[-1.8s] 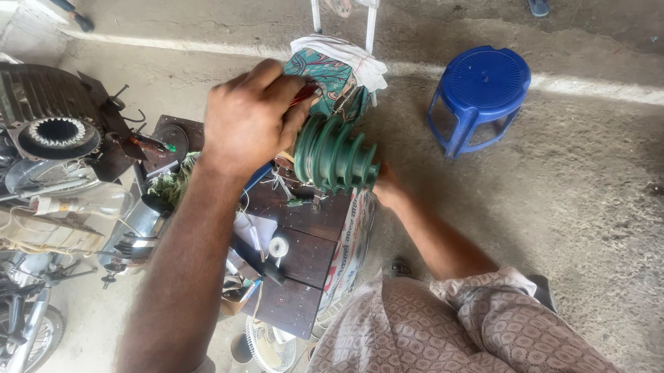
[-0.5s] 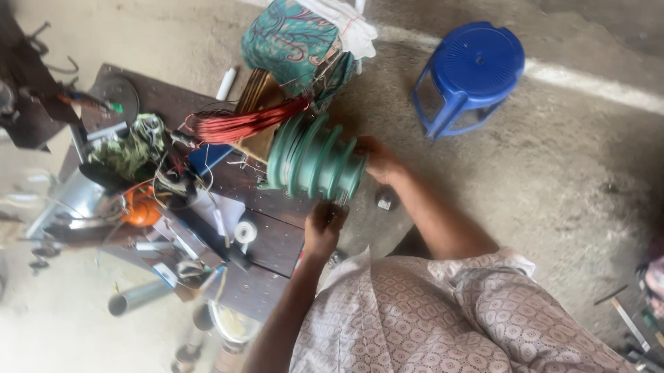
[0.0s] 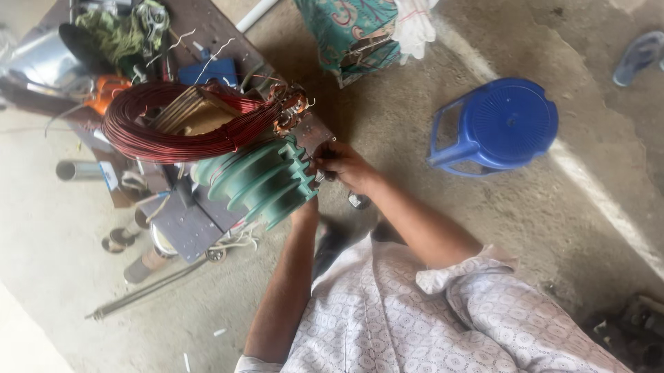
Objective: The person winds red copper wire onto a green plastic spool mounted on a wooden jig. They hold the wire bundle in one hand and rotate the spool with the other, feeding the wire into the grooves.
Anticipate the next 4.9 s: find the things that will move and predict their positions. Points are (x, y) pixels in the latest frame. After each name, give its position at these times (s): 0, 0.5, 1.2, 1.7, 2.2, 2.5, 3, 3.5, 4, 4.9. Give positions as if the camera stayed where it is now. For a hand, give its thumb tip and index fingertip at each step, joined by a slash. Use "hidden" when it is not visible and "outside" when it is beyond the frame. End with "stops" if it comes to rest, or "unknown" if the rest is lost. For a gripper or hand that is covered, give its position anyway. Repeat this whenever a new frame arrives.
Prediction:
left hand: (314, 168)/(314, 166) (320, 171)/(318, 166) (315, 173)/(321, 170) (320, 161)/(329, 163) (337, 175)/(341, 170) (354, 179)/(328, 175) (340, 180)/(355, 164) (350, 177)/(343, 172) (335, 178)/(357, 167) (339, 180)/(346, 171)
right hand: (314, 159)/(313, 155) (324, 156)/(318, 151) (324, 167)/(314, 156) (326, 146)/(318, 142) (330, 149)/(324, 147) (336, 152)/(329, 151) (343, 159)/(338, 160) (342, 161)/(335, 164) (339, 168)/(334, 171) (336, 169)/(331, 171)

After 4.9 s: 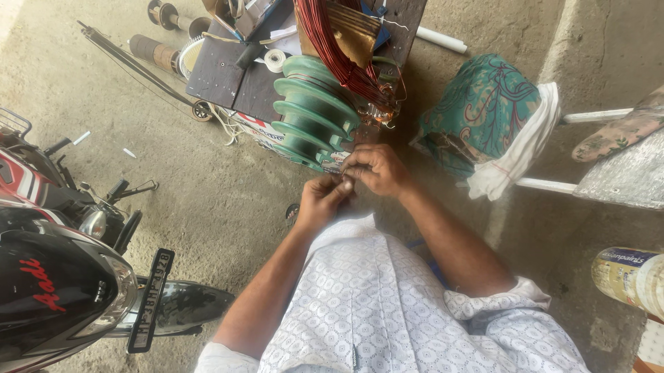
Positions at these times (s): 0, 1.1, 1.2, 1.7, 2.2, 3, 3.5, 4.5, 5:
green stepped plastic spool: (314, 113) (314, 113) (314, 113) (314, 113) (314, 113) (320, 113) (323, 117) (347, 136) (311, 128)
left hand: (338, 179)/(348, 183) (328, 178)/(333, 173) (322, 176)/(339, 178) (343, 190)/(338, 190) (323, 182)/(344, 189) (333, 147)/(337, 147) (320, 122)/(333, 117) (341, 132)/(348, 138) (330, 133)/(334, 137)
right hand: (346, 172)/(343, 169) (346, 170)/(343, 169) (346, 170)/(343, 169) (347, 173)/(344, 169) (349, 171)/(346, 170) (354, 152)/(352, 146) (339, 171)/(334, 171) (241, 162)/(289, 122) (245, 160)/(277, 125)

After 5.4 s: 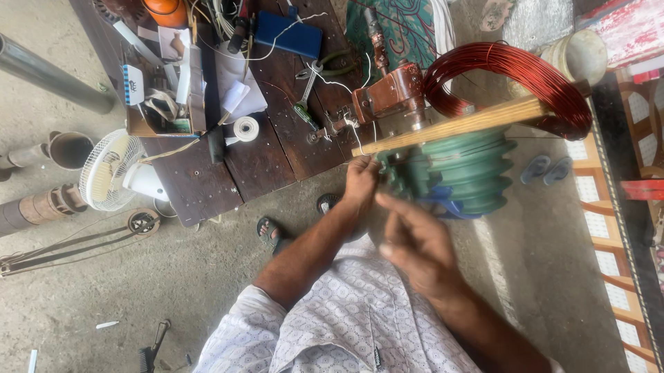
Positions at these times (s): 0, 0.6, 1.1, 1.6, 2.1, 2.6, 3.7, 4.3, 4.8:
red copper wire bundle: (508, 83) (508, 83) (508, 83) (508, 83) (508, 83) (521, 116) (547, 104) stops
green stepped plastic spool: (456, 168) (444, 169) (445, 169) (445, 168) (432, 162) (407, 160) (490, 184) stops
left hand: (382, 153)/(389, 155) (379, 155)/(387, 154) (376, 159)/(385, 157) (371, 160)/(377, 160) (360, 135)/(350, 135) (532, 147)/(570, 96) (551, 128)/(551, 90) (553, 129)/(560, 93) (557, 125)/(554, 94)
right hand: (387, 246)/(383, 199) (512, 146)/(527, 159) (521, 155)/(531, 161) (496, 137)/(490, 135) (462, 152)/(445, 139) (426, 147)/(418, 140) (393, 179)/(392, 188) (373, 167)/(371, 172) (477, 158)/(491, 179)

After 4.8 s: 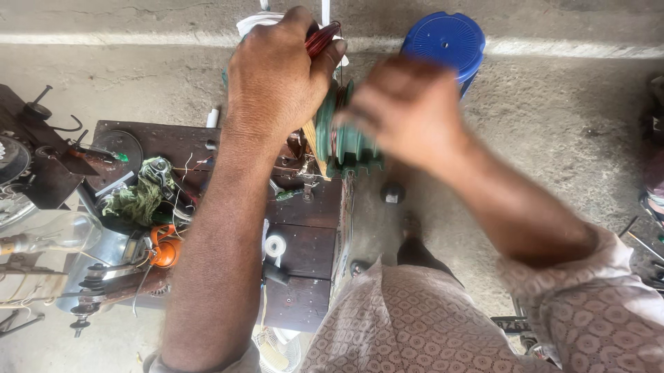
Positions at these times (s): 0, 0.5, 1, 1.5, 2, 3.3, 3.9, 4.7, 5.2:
red copper wire bundle: (322, 38) (321, 42) (317, 43) (323, 42) (328, 43) (315, 51) (310, 58) stops
left hand: (340, 45)/(313, 37) (341, 49)/(312, 40) (338, 48)/(311, 43) (339, 51)/(314, 35) (339, 53)/(316, 32) (350, 58)/(307, 29) (331, 84)/(310, 46) (321, 73)/(309, 48) (325, 74)/(310, 48)
right hand: (349, 110)/(374, 105) (337, 191)/(344, 199) (359, 49)/(381, 47) (323, 233)/(329, 232) (342, 72)/(370, 71) (326, 210)/(332, 210) (365, 95)/(363, 95) (354, 81)/(375, 72) (329, 213)/(333, 214)

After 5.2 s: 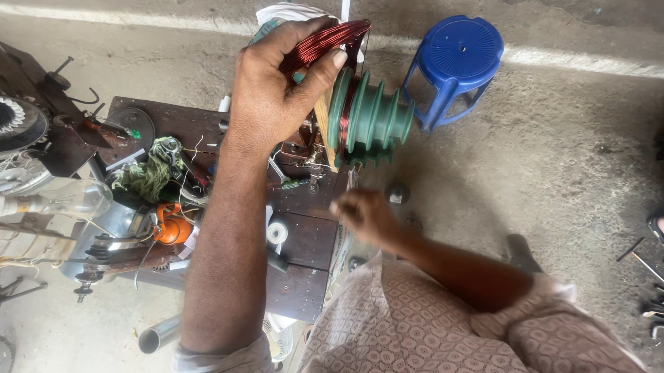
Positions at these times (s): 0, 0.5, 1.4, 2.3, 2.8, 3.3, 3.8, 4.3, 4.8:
right hand: (331, 204)/(335, 205) (380, 65)/(392, 57) (367, 119)/(363, 119) (348, 158)/(351, 169) (372, 45)/(392, 43) (329, 223)/(332, 219) (367, 123)/(364, 116) (376, 106)/(390, 99) (340, 195)/(340, 188)

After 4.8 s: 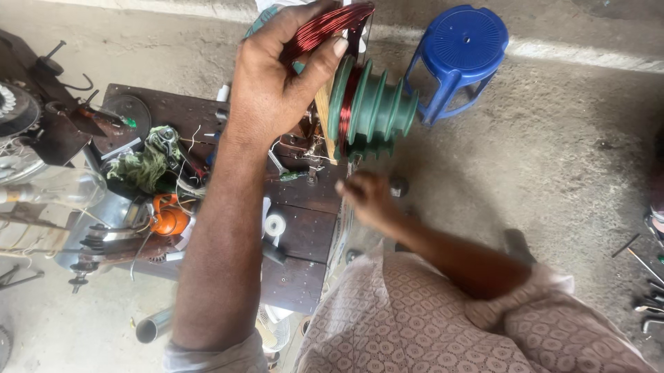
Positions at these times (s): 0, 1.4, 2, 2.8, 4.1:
right hand: (338, 184)/(339, 178) (388, 50)/(401, 46) (331, 200)/(341, 199) (343, 178)/(349, 186) (349, 236)/(353, 215)

